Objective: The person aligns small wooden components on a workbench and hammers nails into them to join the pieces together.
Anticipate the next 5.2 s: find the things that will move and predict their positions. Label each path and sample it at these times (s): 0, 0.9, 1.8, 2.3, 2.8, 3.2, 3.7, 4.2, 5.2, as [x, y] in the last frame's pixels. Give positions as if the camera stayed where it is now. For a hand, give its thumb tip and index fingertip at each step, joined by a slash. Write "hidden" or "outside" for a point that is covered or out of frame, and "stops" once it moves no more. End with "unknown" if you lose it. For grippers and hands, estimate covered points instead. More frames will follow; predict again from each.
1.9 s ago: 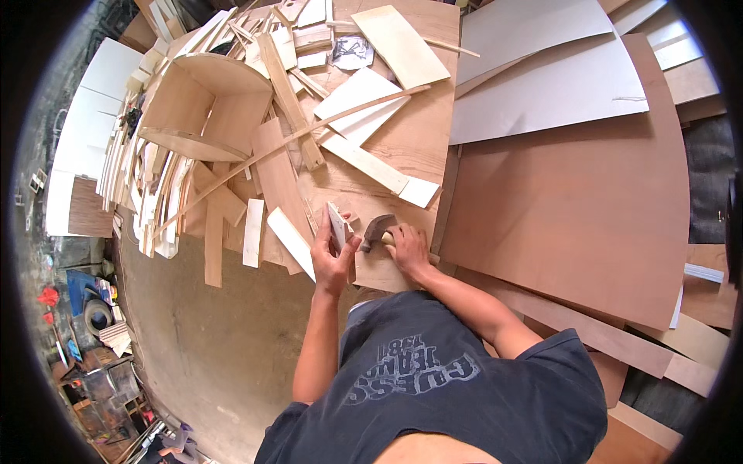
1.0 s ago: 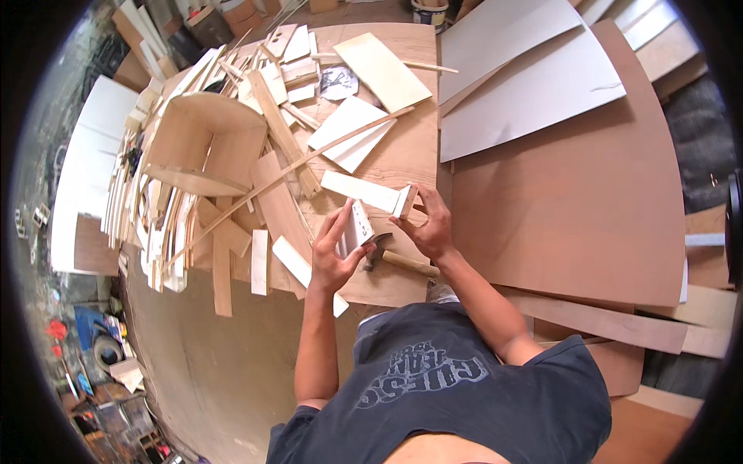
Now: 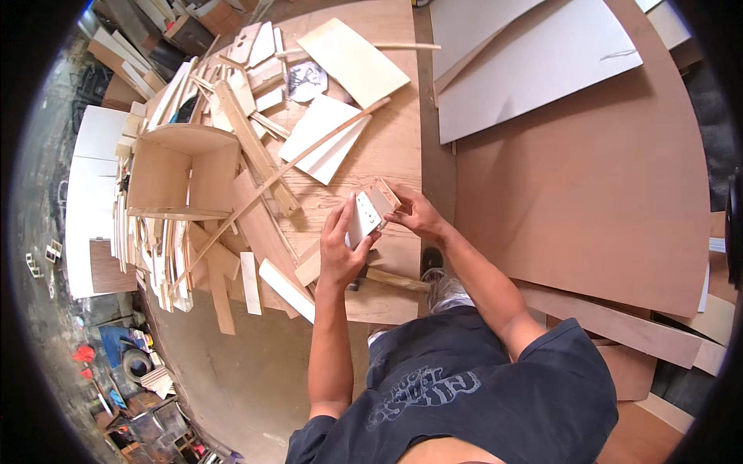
small white board with nails: [362, 218] [390, 198] [325, 191] [271, 255] [255, 309] [249, 324] [252, 326] [250, 337] [249, 359]
L-shaped plywood piece: [384, 198] [414, 190] [366, 124] [267, 208] [192, 364] [191, 393] [199, 399] [204, 417] [230, 431]
left hand: [373, 236]/[352, 195] [396, 215]/[381, 174] [359, 198]/[308, 166] [311, 258]/[251, 219] [296, 329]/[233, 263] [287, 345]/[228, 276] [292, 342]/[226, 278] [290, 356]/[221, 286] [297, 382]/[216, 301]
right hand: [382, 219]/[376, 181] [393, 216]/[395, 187] [364, 193]/[356, 160] [323, 257]/[281, 217] [305, 327]/[257, 281] [304, 341]/[261, 292] [304, 342]/[262, 296] [299, 353]/[247, 325] [306, 370]/[258, 348]

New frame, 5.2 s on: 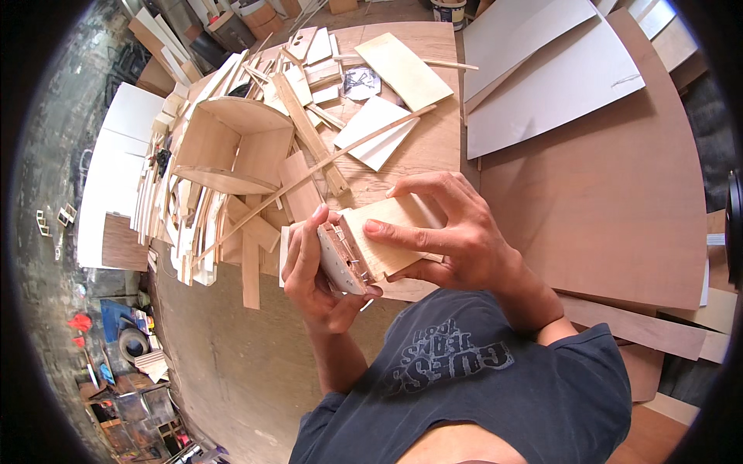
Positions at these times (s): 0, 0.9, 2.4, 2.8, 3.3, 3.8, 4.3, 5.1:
claw hammer with wooden handle: [421, 252] [421, 252] [421, 252] [421, 252] [418, 256] [445, 235] [465, 151] [459, 147]
small white board with nails: [340, 260] [352, 251] [407, 171] [422, 170] stops
L-shaped plywood piece: [389, 235] [396, 230] [354, 223] [369, 217] [376, 215] stops
left hand: [384, 282]/[318, 205] [386, 280]/[333, 200] [418, 182]/[396, 155] [428, 181]/[413, 163] stops
right hand: [392, 273]/[367, 232] [399, 268]/[376, 227] [403, 191]/[395, 172] [414, 195]/[411, 182] [429, 273]/[425, 264] [452, 252]/[456, 247] [470, 172]/[468, 190] [457, 173]/[459, 164]

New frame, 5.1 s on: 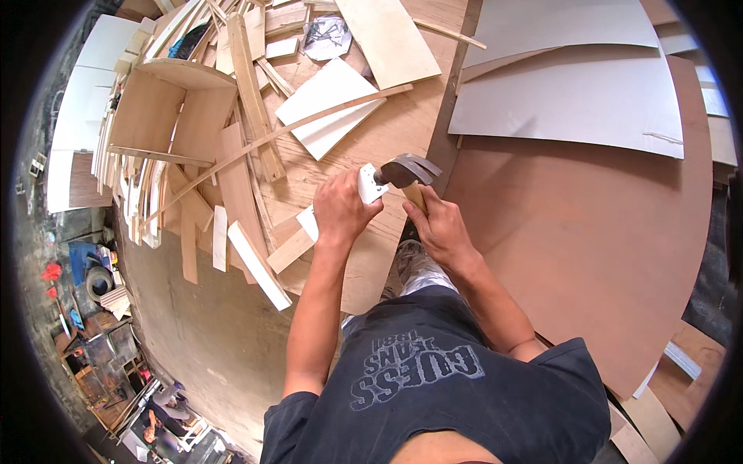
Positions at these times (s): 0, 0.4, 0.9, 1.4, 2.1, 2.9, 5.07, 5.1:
claw hammer with wooden handle: [411, 184] [414, 191] [411, 174] [389, 175] [390, 177] [397, 192] [395, 199] [392, 196]
small white board with nails: [368, 186] [367, 186] [369, 188] [368, 193] [366, 195] [356, 196] [355, 191] [356, 189]
L-shaped plywood piece: [303, 235] [303, 238] [300, 238] [301, 240] [298, 240] [297, 250] stops
left hand: [373, 200]/[362, 171] [373, 198]/[361, 170] [376, 201]/[359, 172] [375, 202]/[358, 184] [376, 207]/[357, 186] [367, 211]/[349, 185] stops
right hand: [405, 205]/[414, 187] [405, 210]/[413, 198] [404, 196]/[412, 186] [390, 195]/[395, 170] [389, 197]/[396, 176] [391, 213]/[401, 186] [386, 218]/[394, 186] [385, 217]/[393, 186]

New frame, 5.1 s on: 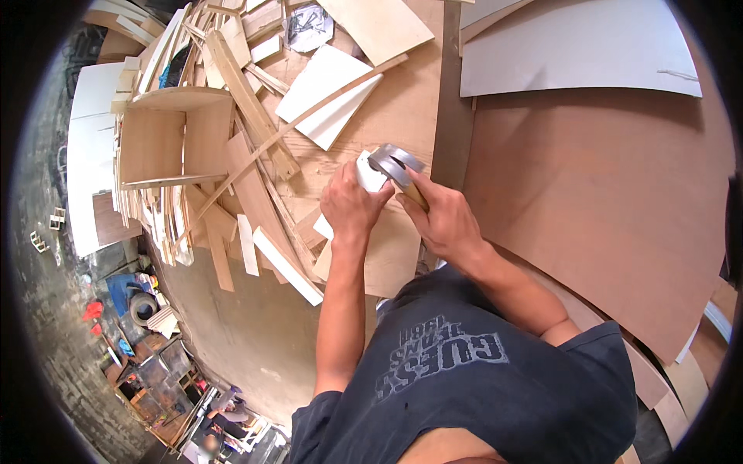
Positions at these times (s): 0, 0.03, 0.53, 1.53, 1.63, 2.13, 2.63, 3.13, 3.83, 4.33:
claw hammer with wooden handle: [403, 180] [400, 177] [439, 141] [411, 158] [411, 154] [413, 153] [401, 147] [392, 151] [389, 151] [417, 146]
small white board with nails: [368, 175] [368, 173] [368, 166] [383, 178] [379, 172] [381, 171] [379, 176] [379, 181] [375, 183] [378, 176]
L-shaped plywood piece: [325, 244] [325, 243] [316, 225] [325, 256] [325, 255] [325, 254] [325, 257] [325, 259] [325, 258] [344, 239]
left hand: [385, 184]/[359, 169] [384, 184]/[359, 168] [383, 178]/[354, 158] [372, 172]/[363, 171] [369, 172]/[360, 170] [368, 172]/[360, 168] [366, 173]/[358, 169] [367, 176]/[360, 171] [364, 180]/[356, 175] [359, 179]/[353, 174]
right hand: [400, 199]/[404, 164] [400, 198]/[404, 164] [431, 168]/[440, 147] [413, 177]/[418, 150] [414, 172]/[420, 145] [420, 170]/[424, 141] [407, 163]/[409, 132] [401, 167]/[401, 137] [393, 168]/[396, 144] [420, 166]/[424, 137]

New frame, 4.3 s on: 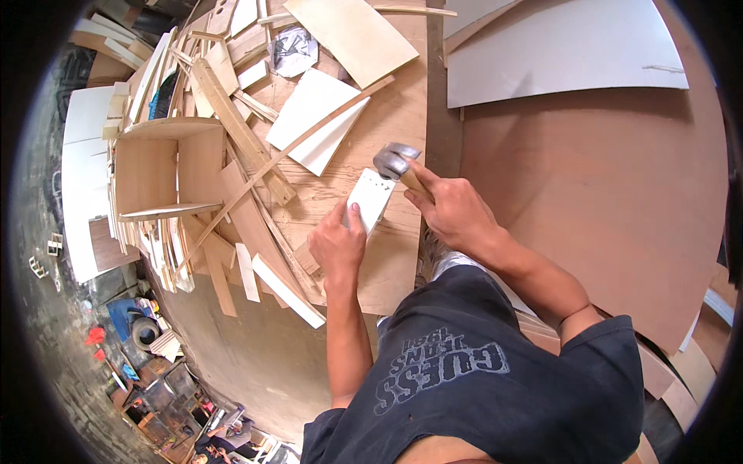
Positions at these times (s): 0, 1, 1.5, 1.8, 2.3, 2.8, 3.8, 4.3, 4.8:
claw hammer with wooden handle: [405, 172] [415, 171] [407, 183] [409, 179] [412, 176] [412, 172] [444, 152] [367, 201] [372, 209]
small white board with nails: [369, 201] [364, 203] [361, 205] [360, 205] [361, 204] [360, 203] [353, 212] [235, 295] [229, 329]
L-shaped plywood piece: [341, 264] [376, 225] [370, 231] [368, 232] [370, 231] [371, 226] [366, 238] [274, 248] [254, 296]
left hand: [352, 206]/[345, 200] [348, 208]/[341, 202] [346, 209]/[341, 205] [343, 210]/[337, 205] [343, 207]/[337, 203] [345, 208]/[338, 203] [365, 223]/[335, 216] [251, 313]/[235, 278] [240, 354]/[230, 308]
right hand: [409, 192]/[412, 162] [416, 190]/[417, 176] [412, 199]/[413, 187] [411, 194]/[412, 188] [411, 193]/[413, 188] [412, 192]/[416, 166] [438, 171]/[442, 159] [383, 211]/[372, 184] [387, 207]/[376, 190]

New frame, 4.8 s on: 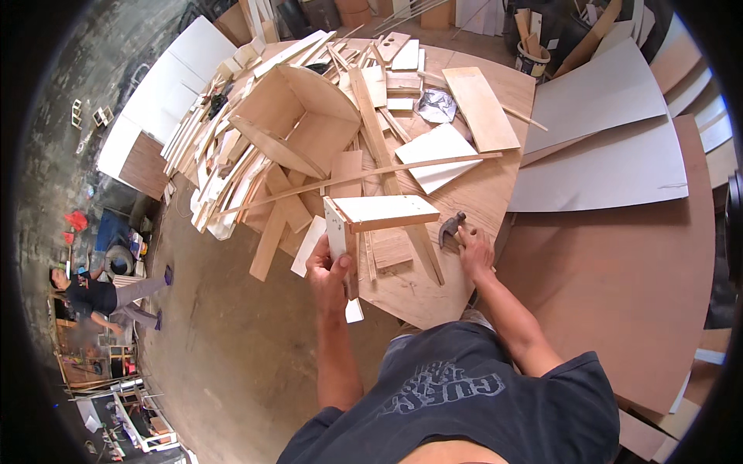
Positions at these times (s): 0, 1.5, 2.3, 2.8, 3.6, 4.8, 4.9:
claw hammer with wooden handle: [456, 234] [470, 254] [470, 254] [470, 254] [460, 239] [493, 265] [480, 262]
small white board with nails: [338, 235] [357, 301] [368, 271] [419, 241] [428, 247] [426, 241] [424, 241]
L-shaped plywood piece: [395, 213] [390, 299] [394, 272] [370, 247] stops
left hand: [346, 255]/[341, 226] [342, 231]/[392, 256] [350, 220]/[383, 232] [411, 244]/[415, 230] [432, 246]/[420, 235] [429, 240]/[419, 232] [428, 240]/[418, 232]
right hand: [461, 242]/[460, 225] [405, 313]/[377, 267] [395, 291]/[385, 249] [425, 259]/[444, 236] [462, 261]/[469, 255] [478, 285]/[475, 290] [470, 282]/[470, 290]

